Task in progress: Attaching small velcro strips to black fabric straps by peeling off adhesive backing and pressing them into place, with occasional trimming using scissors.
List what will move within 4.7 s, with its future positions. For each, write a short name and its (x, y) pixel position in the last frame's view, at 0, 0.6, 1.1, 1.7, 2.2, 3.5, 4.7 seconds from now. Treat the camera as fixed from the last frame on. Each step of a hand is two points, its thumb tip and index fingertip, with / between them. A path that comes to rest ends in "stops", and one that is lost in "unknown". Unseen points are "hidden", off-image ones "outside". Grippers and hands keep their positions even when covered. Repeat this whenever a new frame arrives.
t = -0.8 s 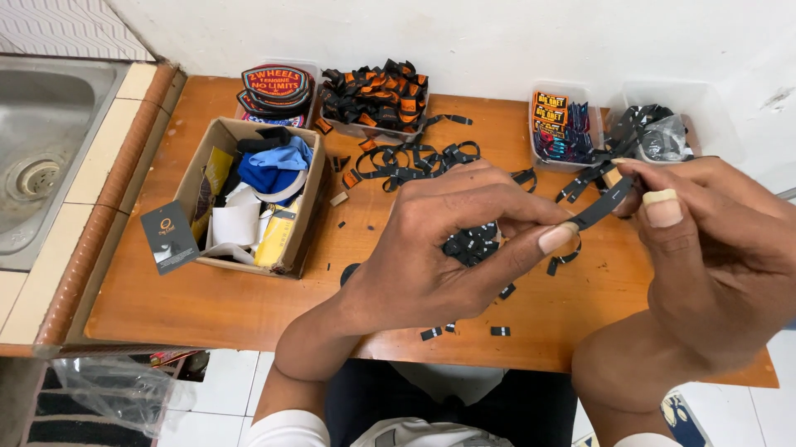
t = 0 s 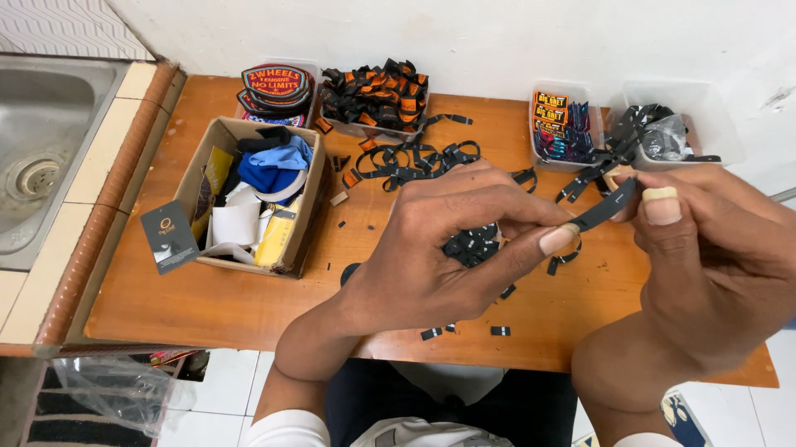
black fabric strip: (606, 206) (603, 203) (597, 203) (590, 204) (591, 206) (595, 218) (599, 198)
small dark thread snips: (628, 209) (619, 221) hidden hidden hidden (684, 210) hidden
left hand: (566, 236)/(567, 227) (561, 235)/(567, 223) (560, 236)/(566, 220) (559, 235)/(562, 228) (557, 233)/(559, 231) (570, 245)/(574, 231) (559, 222)/(563, 211)
right hand: (665, 180)/(637, 166) (646, 216)/(604, 213) (603, 221)/(581, 232) (607, 219)/(611, 268) (603, 221)/(587, 241) (646, 192)/(648, 210) (612, 206)/(604, 257)

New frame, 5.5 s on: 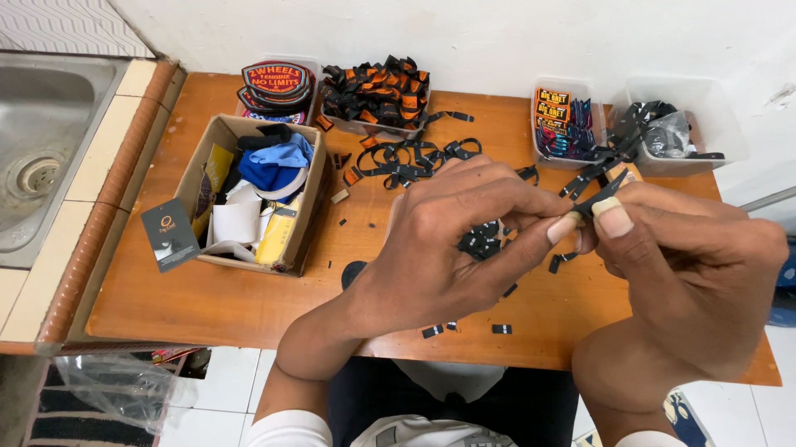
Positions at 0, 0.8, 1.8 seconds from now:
black fabric strip: (601, 197) (576, 210) (594, 191)
small dark thread snips: hidden (638, 213) (664, 215)
left hand: (562, 221)/(566, 221) (564, 231)/(570, 201) (560, 224)/(561, 217)
right hand: (610, 201)/(595, 248) (607, 204)/(600, 198) (697, 195)/(632, 165)

